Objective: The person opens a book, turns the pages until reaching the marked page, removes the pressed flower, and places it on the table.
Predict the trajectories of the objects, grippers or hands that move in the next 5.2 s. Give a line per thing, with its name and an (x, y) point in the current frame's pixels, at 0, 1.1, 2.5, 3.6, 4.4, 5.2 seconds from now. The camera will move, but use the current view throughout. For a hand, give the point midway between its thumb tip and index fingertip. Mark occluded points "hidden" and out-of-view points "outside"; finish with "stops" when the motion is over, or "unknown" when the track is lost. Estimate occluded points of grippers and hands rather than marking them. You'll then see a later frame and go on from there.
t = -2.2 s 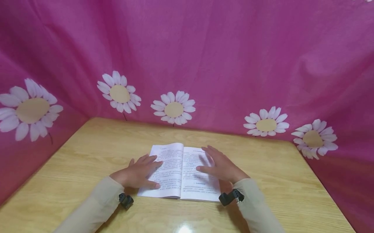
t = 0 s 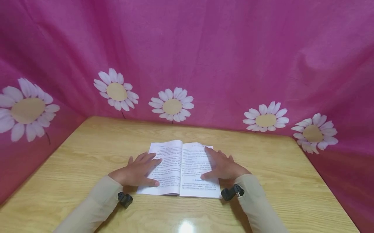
right hand: (204, 160) (208, 140) (191, 156) unknown

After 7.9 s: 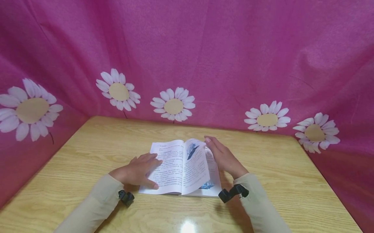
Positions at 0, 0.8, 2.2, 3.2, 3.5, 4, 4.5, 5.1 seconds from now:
right hand: (207, 137) (199, 145) (179, 159) (172, 164) (172, 164) (172, 165) (190, 154) (202, 159)

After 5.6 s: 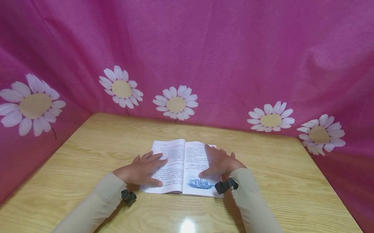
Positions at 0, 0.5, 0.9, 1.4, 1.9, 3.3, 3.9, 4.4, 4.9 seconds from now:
right hand: (204, 158) (200, 154) (199, 146) (202, 137) (197, 141) (180, 157) (176, 161) (175, 162) (192, 156)

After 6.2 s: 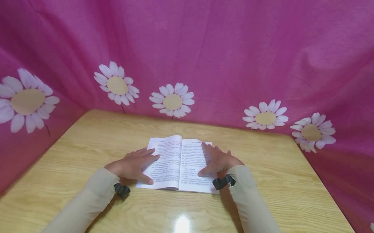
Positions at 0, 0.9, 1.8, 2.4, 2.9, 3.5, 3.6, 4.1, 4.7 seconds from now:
right hand: (202, 156) (199, 145) (196, 137) (183, 150) (179, 154) (175, 159) (175, 158) (173, 162) (172, 163)

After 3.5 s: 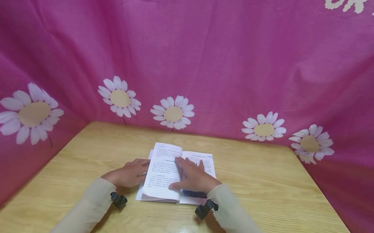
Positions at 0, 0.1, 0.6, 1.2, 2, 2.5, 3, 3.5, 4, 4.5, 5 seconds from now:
small pressed flower: hidden hidden (194, 164) (194, 164) (194, 164) (194, 164) (194, 164) (193, 164) (194, 163) (210, 162) (230, 166)
left hand: (158, 168) (157, 166) (156, 159) (161, 175) (161, 177) unknown
right hand: (175, 169) (175, 169) (173, 172) (172, 173) (185, 164) (205, 168) (203, 165) (205, 162) (204, 164) (218, 164) (237, 170)

